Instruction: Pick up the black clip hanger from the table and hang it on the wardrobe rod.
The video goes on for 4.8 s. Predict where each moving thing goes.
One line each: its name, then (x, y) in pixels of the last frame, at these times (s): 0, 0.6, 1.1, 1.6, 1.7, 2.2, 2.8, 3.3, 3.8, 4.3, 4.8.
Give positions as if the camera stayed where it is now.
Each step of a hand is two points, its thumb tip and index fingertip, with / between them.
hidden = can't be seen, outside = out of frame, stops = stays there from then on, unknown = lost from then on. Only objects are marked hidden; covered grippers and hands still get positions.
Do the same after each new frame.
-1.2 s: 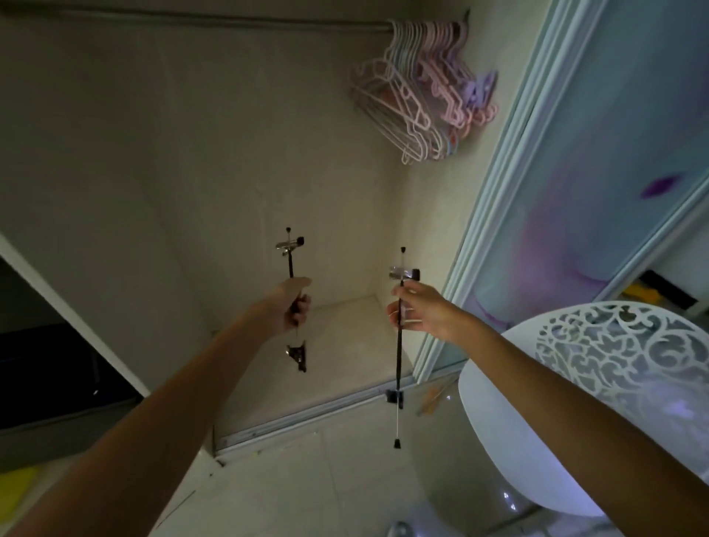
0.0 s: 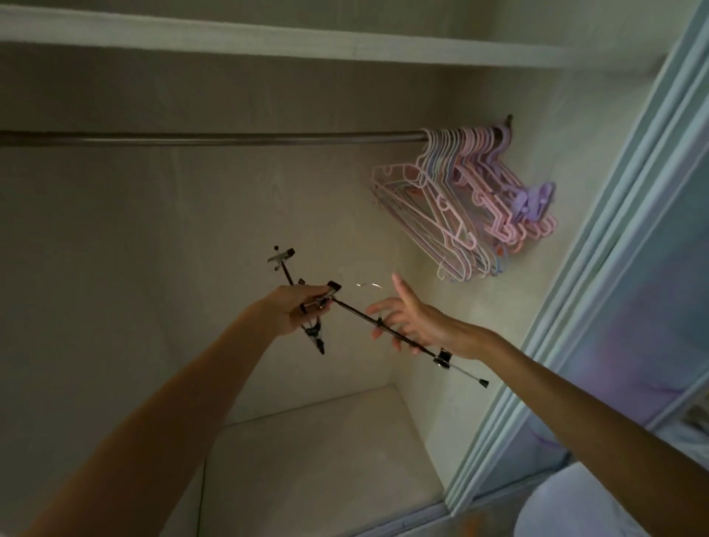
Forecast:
black clip hanger: (382, 326) (390, 284) (411, 186) (398, 186) (398, 186) (389, 177) (412, 178) (412, 172) stops
black clip hanger: (299, 299) (307, 262) (303, 213) (310, 196) (311, 196) (300, 208) (298, 206) (300, 200) (294, 238) (347, 242) (384, 181)
left hand: (331, 292)/(332, 295) (332, 250)/(339, 255) (312, 203)/(310, 208) (321, 185)/(321, 190) (322, 187)/(323, 193) (315, 197)/(303, 210) (311, 203)/(305, 211) (313, 194)/(316, 207) (299, 239)/(308, 241) (324, 199)/(319, 209) (324, 160)/(325, 118)
right hand: (392, 277)/(366, 313) (398, 237)/(372, 273) (416, 171)/(416, 188) (401, 187)/(399, 188) (401, 186)/(400, 190) (387, 146)/(389, 122) (420, 149)/(414, 127) (400, 139)/(402, 122) (348, 209)/(357, 226) (362, 197)/(362, 223) (389, 149)/(392, 156)

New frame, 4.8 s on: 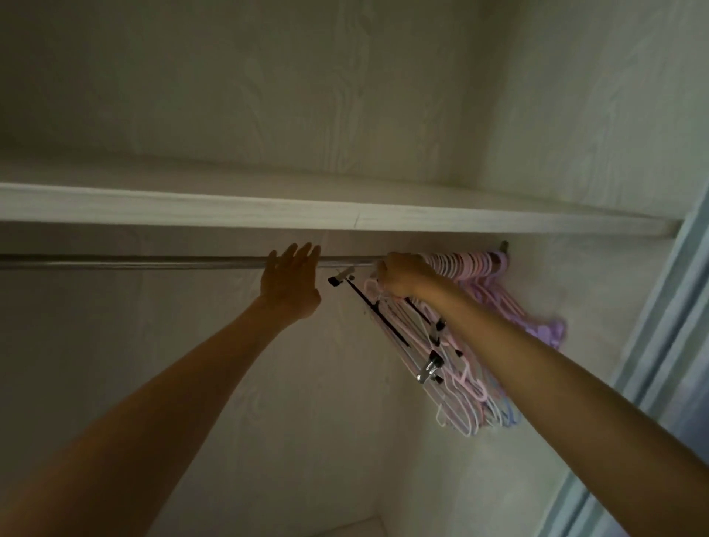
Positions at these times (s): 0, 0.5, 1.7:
black clip hanger: (377, 310) (391, 295) (398, 301)
left hand: (311, 285)/(315, 240) (337, 309)/(336, 309) (368, 269)/(385, 274)
right hand: (384, 277)/(387, 282) (387, 244)/(394, 256) (404, 271)/(403, 253)

